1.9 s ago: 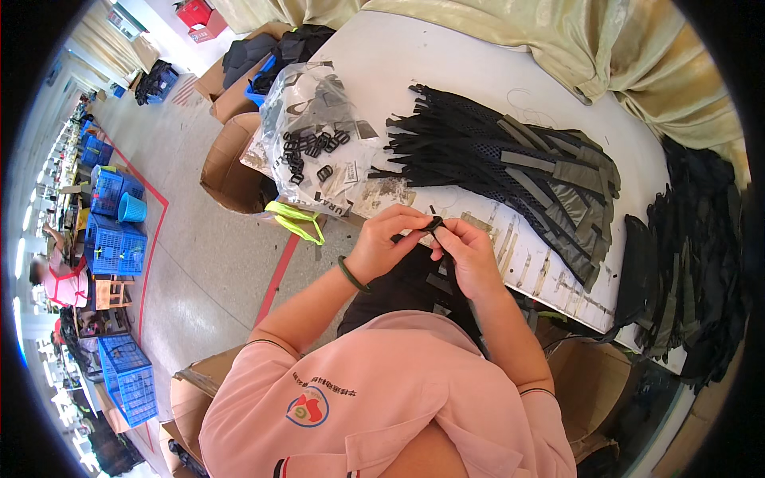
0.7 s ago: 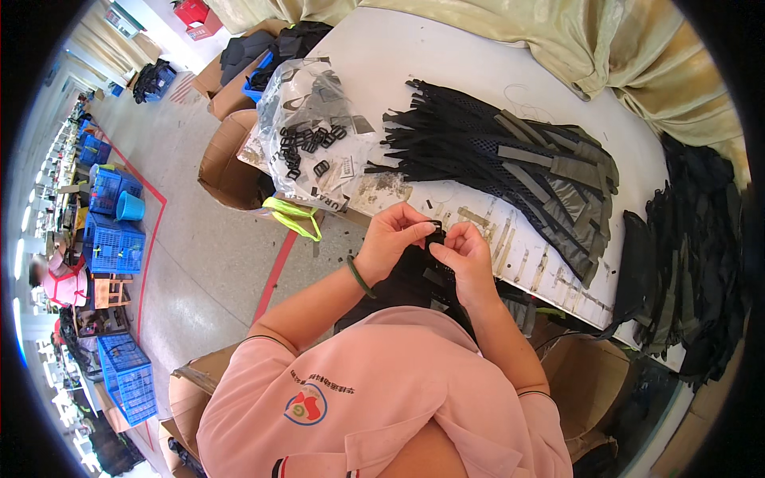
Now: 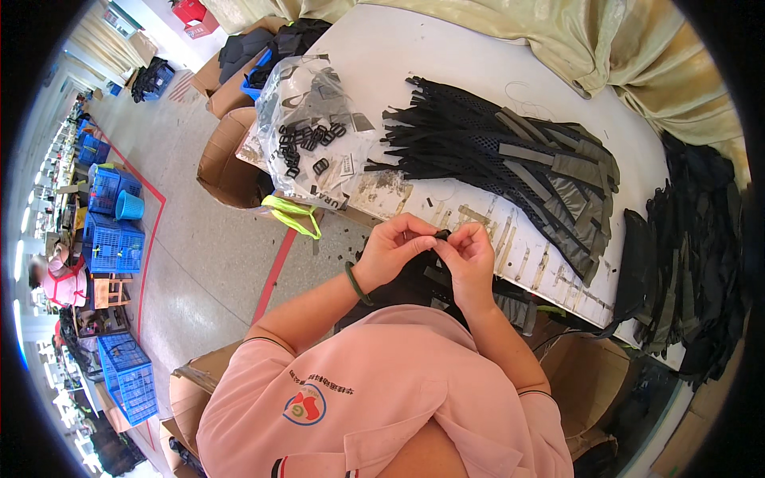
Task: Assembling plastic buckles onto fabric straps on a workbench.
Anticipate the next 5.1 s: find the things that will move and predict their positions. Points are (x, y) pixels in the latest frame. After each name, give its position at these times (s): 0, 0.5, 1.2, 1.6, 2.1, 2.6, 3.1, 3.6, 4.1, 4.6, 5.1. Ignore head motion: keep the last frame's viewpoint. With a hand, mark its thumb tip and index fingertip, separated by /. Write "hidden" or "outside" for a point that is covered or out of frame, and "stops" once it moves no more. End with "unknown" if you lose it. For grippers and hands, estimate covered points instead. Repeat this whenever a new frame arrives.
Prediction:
black and grey mesh strap: (447, 277) (464, 301) (472, 307) hidden hidden hidden hidden hidden hidden hidden hidden
black and grey mesh strap: hidden hidden (512, 159) (441, 258) (443, 278) (445, 291) (447, 289) (451, 284) (452, 288) (452, 287) (458, 292)
black plastic buckle: (320, 166) (320, 166) (320, 166) (320, 166) (322, 161) (324, 157) (331, 171) (413, 226) (422, 231) (429, 227) (432, 236)
left hand: (430, 246)/(432, 234) (433, 259)/(434, 246) (420, 215)/(426, 220) (420, 201)/(425, 201) (341, 170)/(335, 163) (332, 169)/(324, 159) (337, 175)/(331, 167) (405, 210)/(409, 218) (417, 216)/(424, 224) (423, 219)/(426, 228) (426, 222)/(426, 230)
right hand: (438, 243)/(458, 239) (444, 239)/(444, 237) (530, 173)/(527, 160) (471, 312)/(478, 302) (428, 232)/(423, 230) (416, 231)/(409, 226) (422, 232)/(420, 230) (430, 233)/(426, 227) (434, 243)/(428, 238) (438, 237)/(436, 235) (442, 243)/(444, 233)

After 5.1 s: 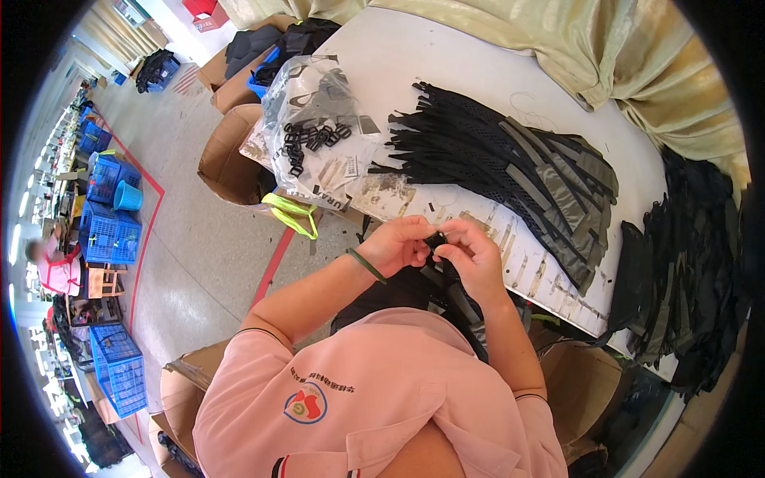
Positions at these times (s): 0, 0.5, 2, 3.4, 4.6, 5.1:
black and grey mesh strap: hidden hidden (535, 168) (439, 289) (447, 302) (449, 305)
black plastic buckle: hidden hidden hidden (329, 139) (426, 233) (429, 236)
left hand: (428, 226)/(427, 235) (439, 228)/(433, 229) (376, 249)/(370, 243) (329, 146)/(328, 135) (423, 234)/(426, 224) (422, 242)/(426, 230)
right hand: (443, 248)/(446, 238) (443, 250)/(450, 239) (550, 191)/(553, 181) (419, 249)/(412, 236) (436, 243)/(426, 245) (440, 247)/(431, 249)

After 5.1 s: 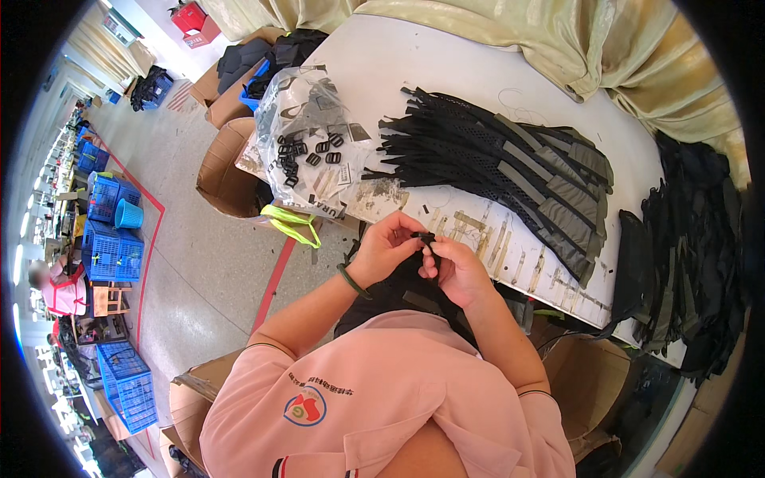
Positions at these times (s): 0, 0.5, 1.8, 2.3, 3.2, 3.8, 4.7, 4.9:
black and grey mesh strap: (448, 305) (457, 303) (451, 298) (456, 304) (470, 310) (455, 305) hidden hidden
black and grey mesh strap: hidden hidden hidden hidden hidden (523, 164) (459, 270) (449, 277)
black plastic buckle: (424, 238) (430, 235) (434, 241) (444, 249) (435, 258) hidden hidden hidden
left hand: (418, 244)/(421, 232) (417, 247)/(420, 234) (429, 238)/(425, 238) (442, 276)/(440, 252) (433, 276)/(440, 264) (402, 257)/(402, 252) (430, 184)/(444, 191) (428, 211)/(442, 211)
right hand: (436, 248)/(427, 250) (436, 244)/(430, 242) (435, 262)/(444, 250) (442, 258)/(457, 252) (445, 248)/(439, 250) (543, 183)/(538, 170) (494, 323)/(492, 315) (449, 250)/(457, 225)

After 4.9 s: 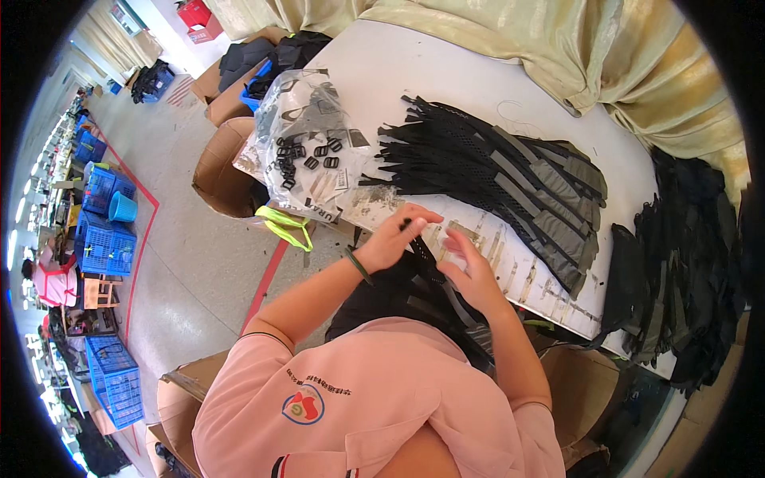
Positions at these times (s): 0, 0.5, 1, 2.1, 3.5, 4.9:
black and grey mesh strap: (442, 287) (428, 302) (408, 299) (406, 292) (420, 303) (440, 310)
black plastic buckle: (331, 163) (331, 167) (327, 167) (339, 245) (379, 237) (403, 262)
left hand: (424, 222)/(438, 222) (337, 173)/(334, 162) (327, 169)/(327, 166) (336, 242)/(345, 230) (373, 241)/(380, 236) (396, 271)/(403, 258)
right hand: (444, 261)/(453, 236) (391, 268)/(385, 252) (361, 268)/(363, 258) (367, 242)/(356, 243) (387, 252)/(387, 246) (412, 249)/(409, 250)

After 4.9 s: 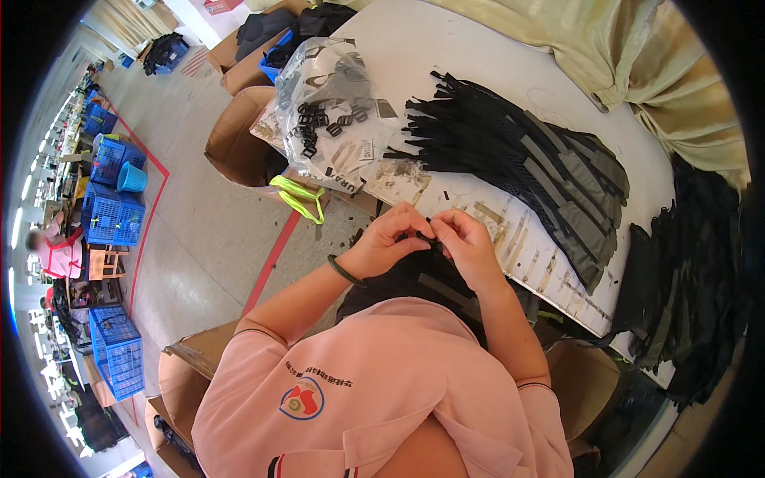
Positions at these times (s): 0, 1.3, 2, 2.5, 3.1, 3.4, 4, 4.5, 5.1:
black plastic buckle: hidden hidden (334, 126) (349, 125) (438, 218) (444, 219) (445, 226) (445, 221) (452, 225)
left hand: (419, 246)/(428, 233) (443, 215)/(453, 215) (339, 133)/(331, 128) (348, 132)/(346, 130) (430, 225)/(438, 211) (433, 229)/(443, 213) (427, 232)/(446, 218) (430, 229)/(444, 216) (435, 232)/(452, 221)
right hand: (438, 224)/(435, 225) (463, 238)/(466, 223) (423, 232)/(420, 231) (434, 232)/(429, 233) (450, 226)/(442, 225) (454, 227)/(446, 224) (454, 236)/(445, 235) (451, 231)/(446, 227) (456, 235)/(451, 228)

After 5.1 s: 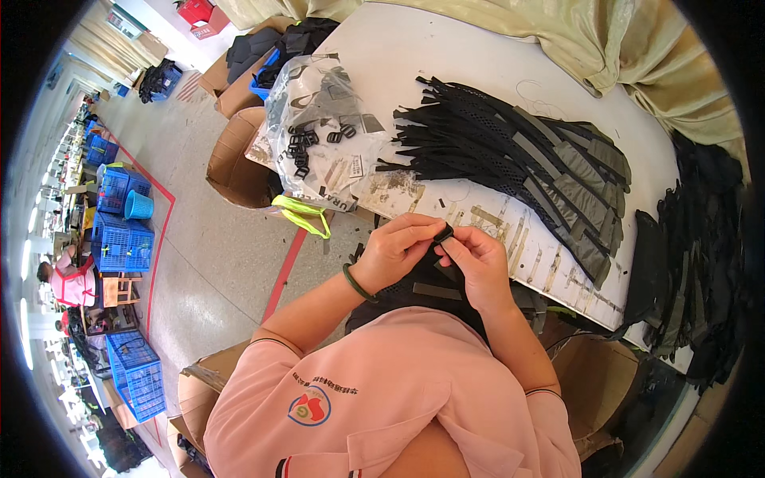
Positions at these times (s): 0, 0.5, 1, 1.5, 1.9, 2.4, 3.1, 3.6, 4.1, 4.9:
black and grey mesh strap: (464, 295) (472, 290) (478, 286) (480, 287) (479, 290) (481, 303) (473, 314) (473, 314) hidden hidden
black and grey mesh strap: hidden hidden hidden hidden hidden hidden (530, 150) (479, 246) (444, 266) (436, 281)
black plastic buckle: (443, 232) (442, 231) (453, 232) (464, 240) (466, 247) (457, 253) hidden hidden hidden hidden
left hand: (427, 241)/(443, 228) (438, 228)/(440, 217) (460, 228)/(457, 229) (465, 244)/(463, 236) (468, 264)/(468, 245) (447, 278)/(448, 265) (451, 254)/(451, 249) (435, 165)/(446, 168) (395, 195)/(402, 181) (286, 95)/(289, 93)
right hand: (449, 241)/(444, 235) (453, 244)/(449, 237) (460, 253)/(464, 242) (465, 252)/(480, 243) (475, 245)/(487, 241) (459, 241)/(457, 245) (546, 181)/(544, 168) (513, 304)/(508, 295) (428, 233)/(421, 227) (418, 259)/(417, 257)

